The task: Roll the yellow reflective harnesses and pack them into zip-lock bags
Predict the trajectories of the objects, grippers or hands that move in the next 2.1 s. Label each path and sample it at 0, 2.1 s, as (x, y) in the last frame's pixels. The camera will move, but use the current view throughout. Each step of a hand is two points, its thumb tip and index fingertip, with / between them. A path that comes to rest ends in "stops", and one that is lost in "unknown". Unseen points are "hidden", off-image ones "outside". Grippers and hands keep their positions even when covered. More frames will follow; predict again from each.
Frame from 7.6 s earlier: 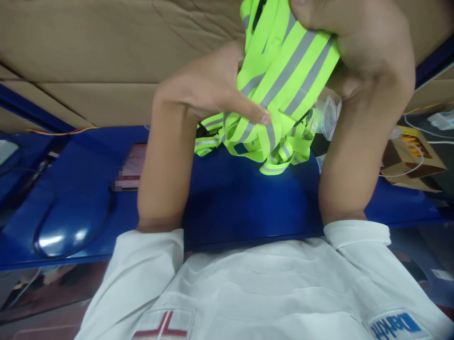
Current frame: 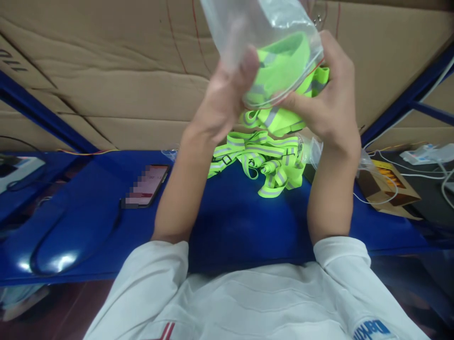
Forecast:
yellow reflective harness: (285, 83) (239, 58)
clear zip-lock bag: (262, 42) (191, 42)
left hand: (261, 108)/(289, 62) (235, 41)/(260, 27)
right hand: (270, 95)/(286, 68) (245, 80)/(248, 60)

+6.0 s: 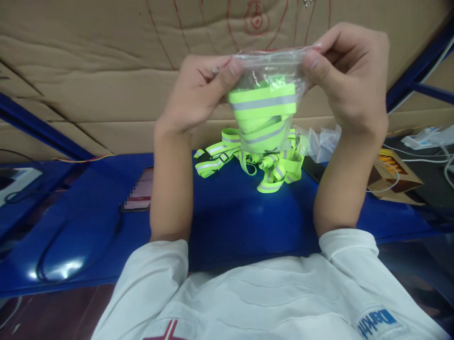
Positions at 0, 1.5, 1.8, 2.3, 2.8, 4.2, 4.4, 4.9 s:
yellow reflective harness: (262, 118) (252, 112) (251, 112) (249, 117) (249, 117) (258, 129) (257, 133) (258, 140)
clear zip-lock bag: (265, 102) (254, 96) (254, 96) (252, 101) (252, 100) (260, 118) (259, 122) (259, 128)
left hand: (246, 55)/(251, 69) (229, 35)/(232, 46) (227, 27)/(231, 40) (234, 30)/(246, 49) (234, 25)/(244, 47) (267, 66)/(269, 79) (271, 74)/(273, 86) (279, 88)/(280, 86)
right hand: (310, 63)/(306, 66) (293, 66)/(297, 70) (296, 62)/(302, 68) (283, 80)/(290, 85) (281, 89)/(291, 87) (275, 99)/(281, 96) (275, 104)/(278, 100) (263, 112)/(276, 107)

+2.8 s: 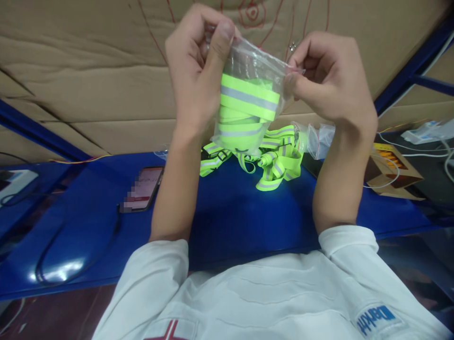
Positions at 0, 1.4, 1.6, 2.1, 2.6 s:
yellow reflective harness: (246, 113) (256, 126) (255, 130) (256, 137) (259, 133)
clear zip-lock bag: (249, 96) (257, 115) (257, 119) (257, 125) (260, 119)
left hand: (227, 15)/(239, 40) (264, 60)/(266, 73) (268, 68)/(270, 80) (277, 83)/(277, 80) (266, 82)/(255, 85)
right hand: (279, 84)/(289, 82) (273, 95)/(279, 92) (273, 100)/(276, 96) (260, 108)/(274, 103) (275, 104)/(281, 100)

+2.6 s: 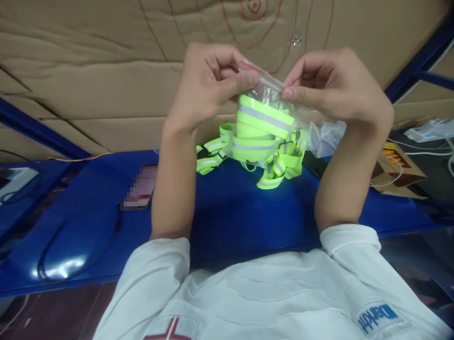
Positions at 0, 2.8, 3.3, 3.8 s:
yellow reflective harness: (260, 129) (181, 137) (185, 167) (185, 167)
clear zip-lock bag: (261, 115) (178, 132) (184, 167) (184, 167)
yellow reflective harness: (279, 164) (279, 164) (272, 156) (269, 156)
left hand: (268, 76)/(256, 79) (166, 103)/(159, 98) (179, 101)/(181, 103) (202, 106)/(200, 103)
right hand: (277, 99)/(283, 96) (280, 132)/(271, 125) (272, 151)/(267, 141) (265, 140)/(266, 135)

